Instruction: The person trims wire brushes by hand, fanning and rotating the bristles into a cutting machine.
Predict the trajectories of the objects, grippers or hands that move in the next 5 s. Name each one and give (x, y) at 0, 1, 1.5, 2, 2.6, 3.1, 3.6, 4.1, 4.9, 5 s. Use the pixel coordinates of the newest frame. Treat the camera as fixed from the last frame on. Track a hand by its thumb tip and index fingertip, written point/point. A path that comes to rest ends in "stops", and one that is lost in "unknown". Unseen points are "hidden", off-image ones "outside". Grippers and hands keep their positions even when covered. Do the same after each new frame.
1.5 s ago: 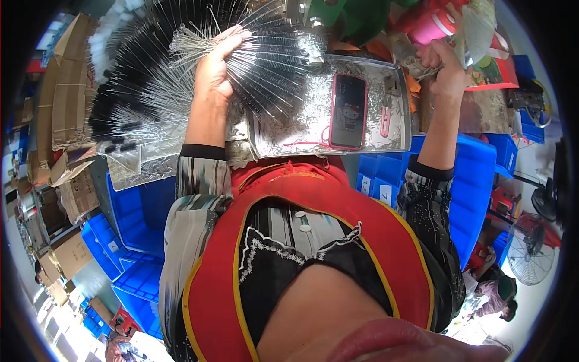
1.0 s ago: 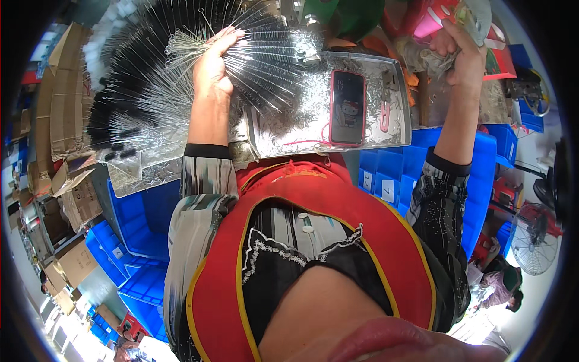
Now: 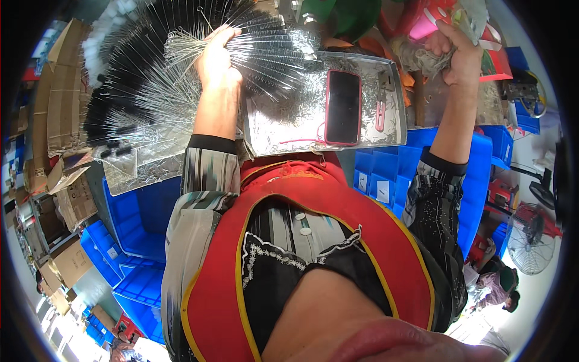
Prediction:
pale green machine crank wheel with handle: (470, 18) (469, 23) (461, 32) (470, 22) (470, 22) (469, 30) (471, 22) (463, 27) (458, 29) (471, 26)
left hand: (233, 28)/(227, 24) (228, 29)/(226, 24) (228, 28)/(228, 27) (229, 30)/(232, 26) (229, 29)/(230, 26) (233, 27)/(237, 22) (230, 30)/(234, 27) (224, 32)/(228, 31) (223, 27)/(229, 28) (232, 27)/(238, 28)
right hand: (442, 22)/(449, 41) (438, 27)/(443, 46) (421, 36)/(422, 46) (438, 27)/(445, 48) (442, 24)/(450, 45) (436, 30)/(438, 45) (441, 24)/(447, 45) (425, 34)/(426, 46) (424, 34)/(426, 47) (435, 31)/(439, 45)

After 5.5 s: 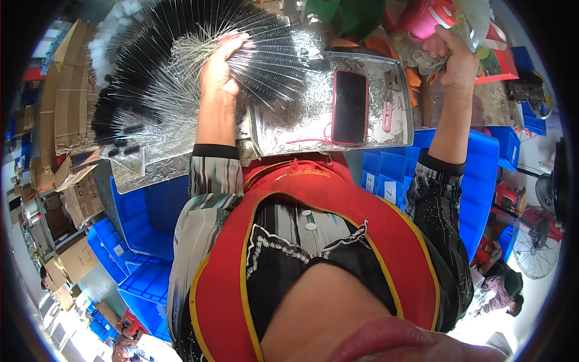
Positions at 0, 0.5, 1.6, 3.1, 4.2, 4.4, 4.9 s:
pale green machine crank wheel with handle: (473, 22) (475, 19) (464, 31) (473, 23) (475, 21) (476, 23) (473, 19)
left hand: (242, 40)/(239, 33) (241, 36)/(237, 31) (242, 35)/(237, 28) (239, 29)/(234, 29) (236, 34)/(231, 29) (237, 33)/(231, 28) (237, 31)/(226, 26)
right hand: (441, 27)/(446, 47) (444, 23)/(453, 43) (423, 32)/(423, 46) (439, 26)/(446, 44) (443, 24)/(448, 40) (442, 27)/(444, 40) (443, 23)/(450, 41)

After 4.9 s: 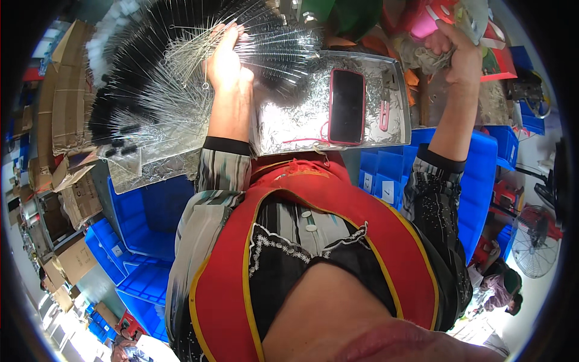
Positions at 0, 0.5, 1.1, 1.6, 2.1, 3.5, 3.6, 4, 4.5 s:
left hand: (234, 30)/(224, 26) (241, 30)/(238, 25) (228, 33)/(227, 29) (234, 29)/(232, 24) (231, 37)/(225, 28) (241, 33)/(242, 29) (246, 34)/(251, 36) (236, 34)/(238, 32) (235, 31)/(236, 29)
right hand: (441, 22)/(448, 40) (437, 32)/(437, 46) (437, 28)/(442, 47) (427, 33)/(426, 46) (439, 28)/(445, 47) (423, 35)/(423, 44) (434, 34)/(435, 46) (438, 27)/(443, 46) (445, 23)/(451, 44)

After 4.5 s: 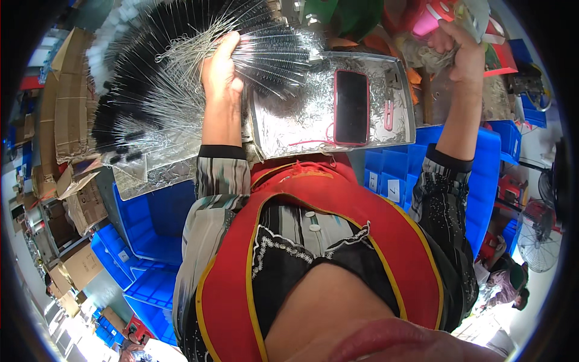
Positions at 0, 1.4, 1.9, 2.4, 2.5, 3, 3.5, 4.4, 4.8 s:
pale green machine crank wheel with handle: (473, 17) (472, 20) (473, 16) (468, 27) (470, 26) (466, 25) (463, 26) (472, 14) (474, 20)
right hand: (445, 21)/(452, 41) (440, 25)/(445, 44) (444, 20)/(453, 41) (432, 32)/(432, 45) (433, 32)/(434, 46) (429, 32)/(429, 42) (424, 32)/(422, 41) (444, 18)/(452, 37) (439, 29)/(444, 47)

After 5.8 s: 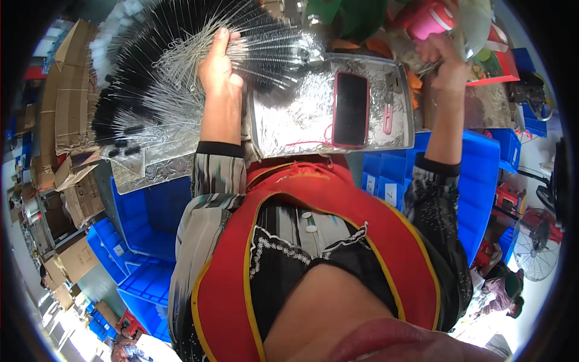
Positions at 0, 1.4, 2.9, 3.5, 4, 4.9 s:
left hand: (225, 29)/(230, 32) (231, 36)/(226, 37) (220, 39)/(220, 39) (223, 35)/(225, 35) (224, 36)/(224, 38) (230, 38)/(228, 34)
right hand: (434, 36)/(435, 49) (441, 30)/(446, 50) (449, 21)/(457, 43) (443, 24)/(450, 42) (446, 26)/(448, 40) (445, 24)/(450, 44)

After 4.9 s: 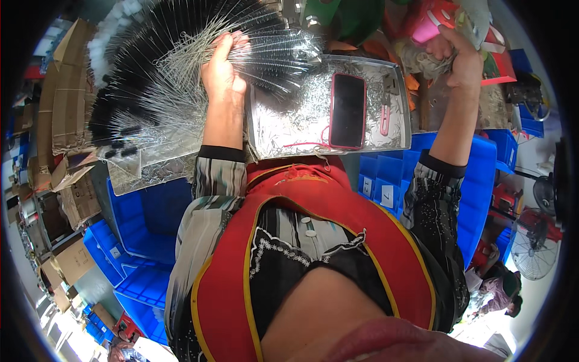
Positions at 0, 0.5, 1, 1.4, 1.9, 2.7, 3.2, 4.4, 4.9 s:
right hand: (444, 27)/(449, 47) (443, 31)/(446, 48) (445, 30)/(448, 47) (444, 28)/(447, 45) (444, 31)/(448, 47) (439, 32)/(444, 52) (424, 38)/(426, 52) (441, 32)/(446, 51) (445, 28)/(451, 47)

